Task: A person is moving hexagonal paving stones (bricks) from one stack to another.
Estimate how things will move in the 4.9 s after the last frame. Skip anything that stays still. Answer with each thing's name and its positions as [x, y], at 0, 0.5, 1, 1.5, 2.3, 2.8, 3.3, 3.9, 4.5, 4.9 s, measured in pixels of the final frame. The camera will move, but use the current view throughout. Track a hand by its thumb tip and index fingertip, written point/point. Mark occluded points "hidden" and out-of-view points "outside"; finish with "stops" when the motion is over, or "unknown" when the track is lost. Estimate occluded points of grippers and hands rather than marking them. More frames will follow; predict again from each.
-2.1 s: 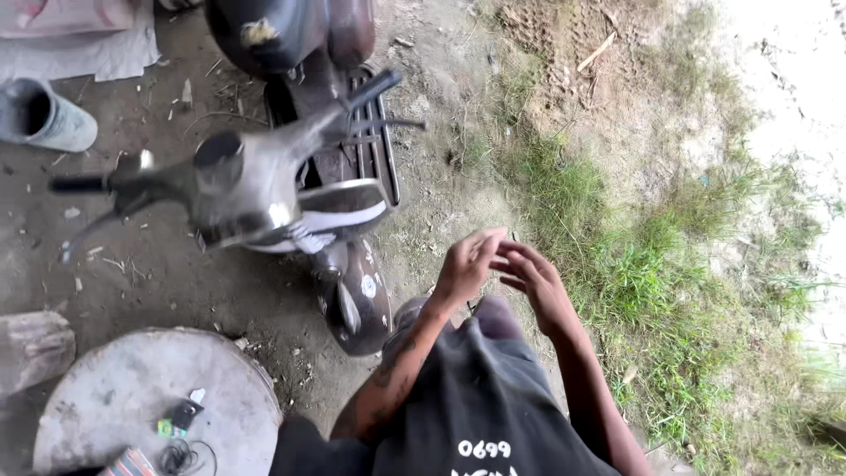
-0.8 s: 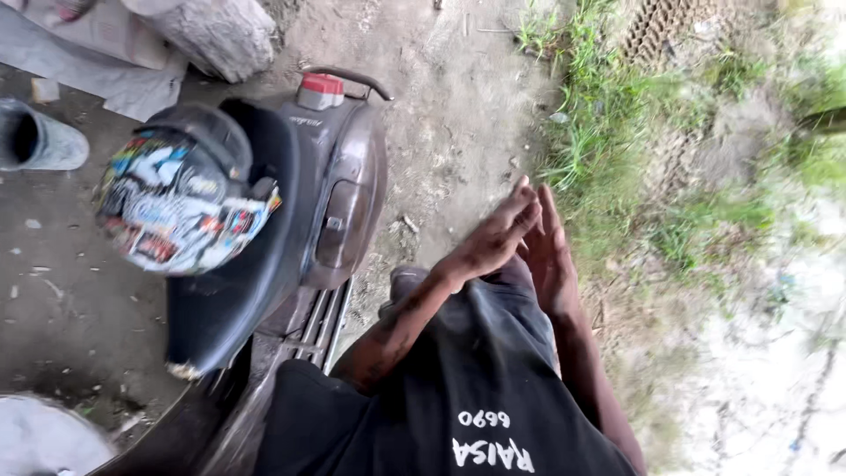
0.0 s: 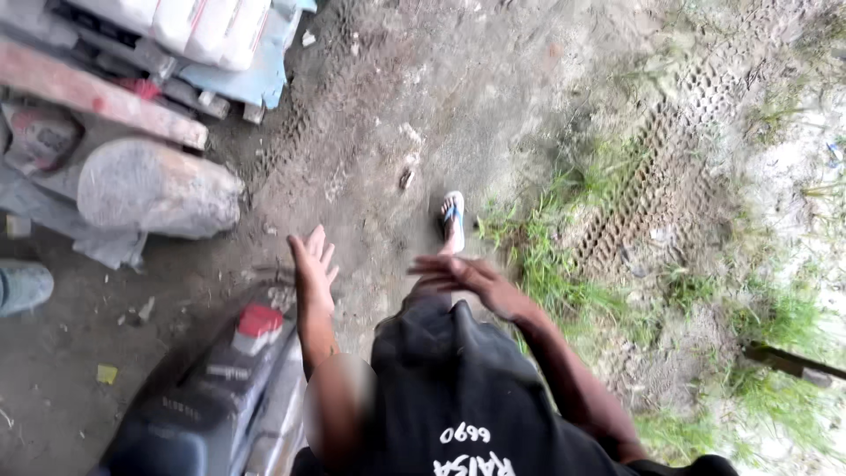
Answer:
left hand: [289, 236]/[322, 222] outside outside outside outside outside outside outside outside outside
right hand: [443, 255]/[415, 253] outside outside outside outside outside outside outside outside outside

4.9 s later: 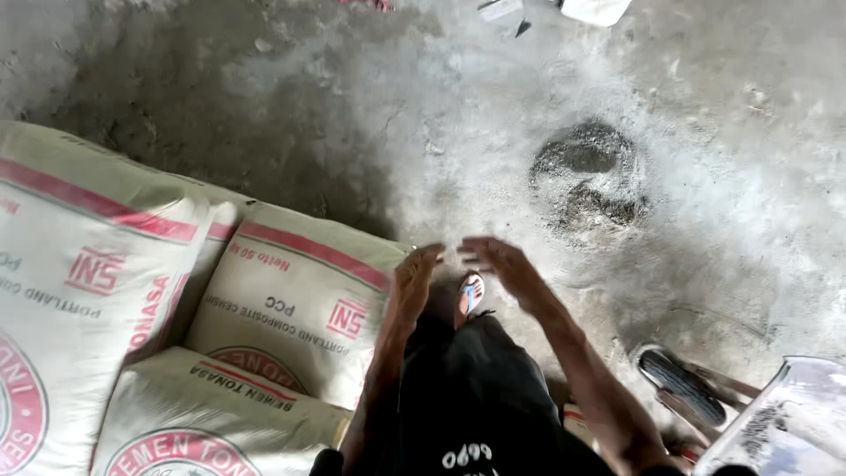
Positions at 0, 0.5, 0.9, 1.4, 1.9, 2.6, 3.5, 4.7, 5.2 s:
left hand: [433, 247]/[441, 244] outside/[444, 8] outside outside outside outside outside outside outside
right hand: [478, 239]/[461, 239] outside/[453, 8] outside outside outside outside outside outside outside

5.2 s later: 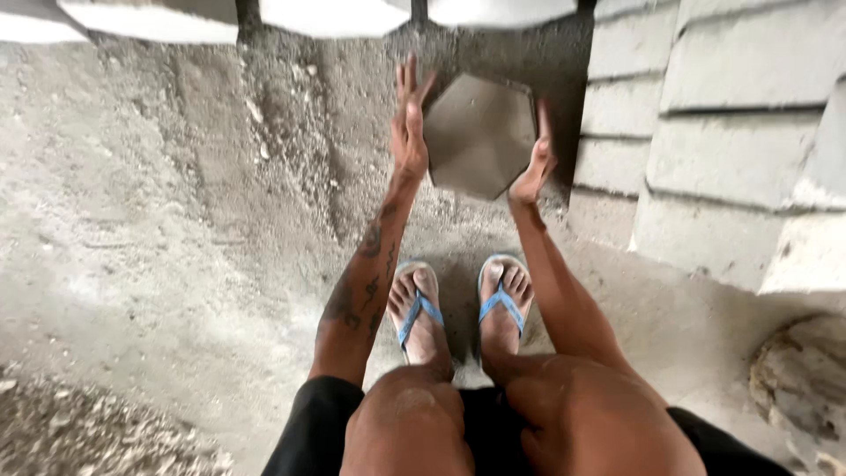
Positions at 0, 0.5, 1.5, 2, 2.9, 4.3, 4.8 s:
grey hexagonal paving stone: [480, 136] [470, 186] [597, 455] outside outside outside outside
left hand: [408, 106]/[431, 65] [356, 99]/[389, 108] unknown
right hand: [549, 144]/[546, 103] [551, 112]/[529, 107] unknown

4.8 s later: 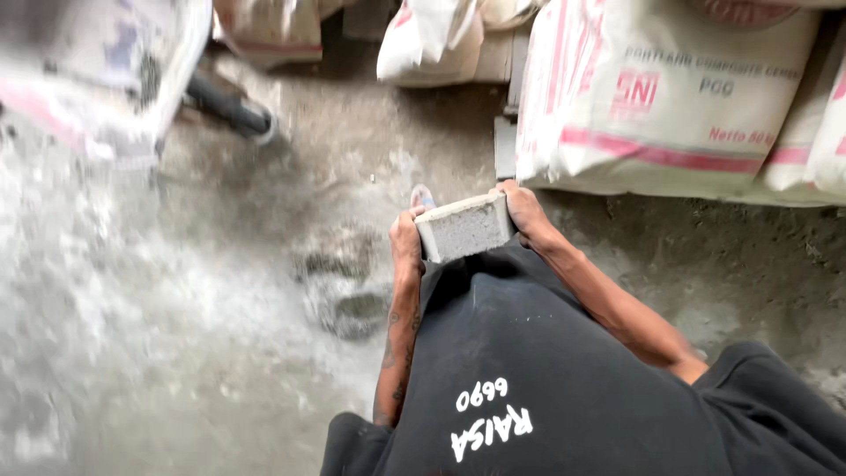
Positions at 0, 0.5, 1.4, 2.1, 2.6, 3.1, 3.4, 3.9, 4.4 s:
grey hexagonal paving stone: [464, 227] outside outside outside outside outside outside outside outside
left hand: [417, 214]/[430, 209] outside outside outside outside outside outside outside outside
right hand: [496, 188]/[495, 203] outside outside outside outside outside outside outside outside

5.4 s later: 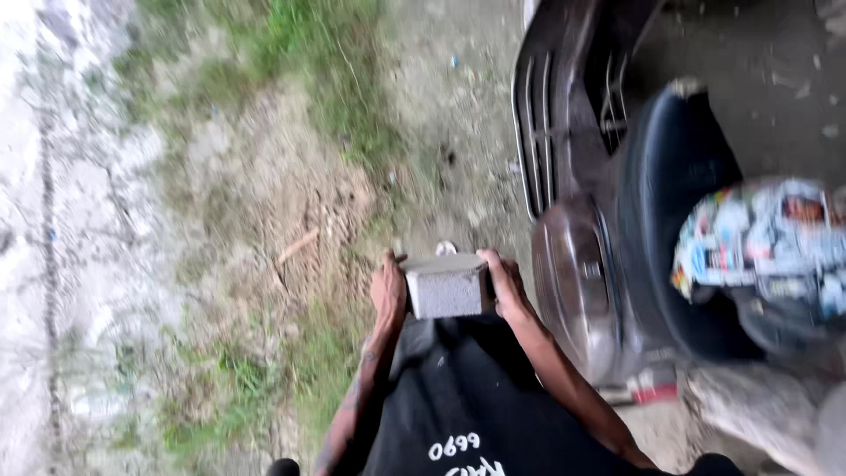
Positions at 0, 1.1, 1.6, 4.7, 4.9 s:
grey hexagonal paving stone: [447, 286] outside outside hidden hidden
left hand: [389, 246]/[408, 250] outside outside outside outside
right hand: [475, 249]/[479, 251] outside outside unknown

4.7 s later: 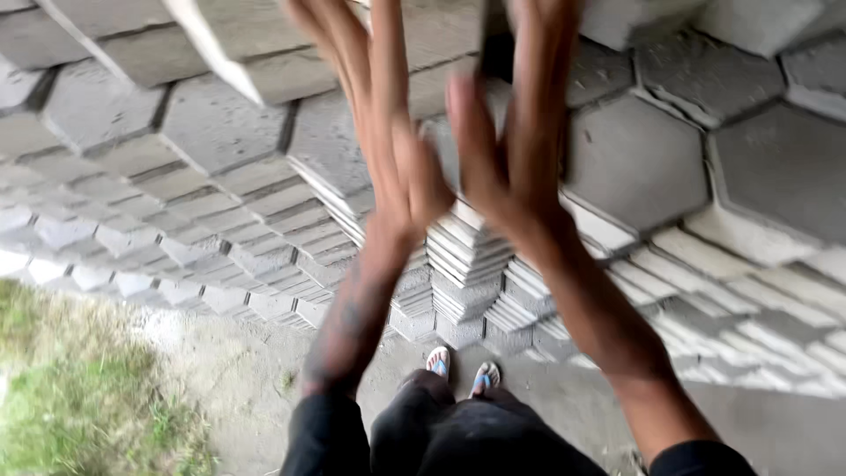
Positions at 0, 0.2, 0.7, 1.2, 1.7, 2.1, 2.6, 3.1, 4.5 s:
left hand: [411, 105]/[382, 3] [543, 370]/[581, 287] outside outside outside outside unknown

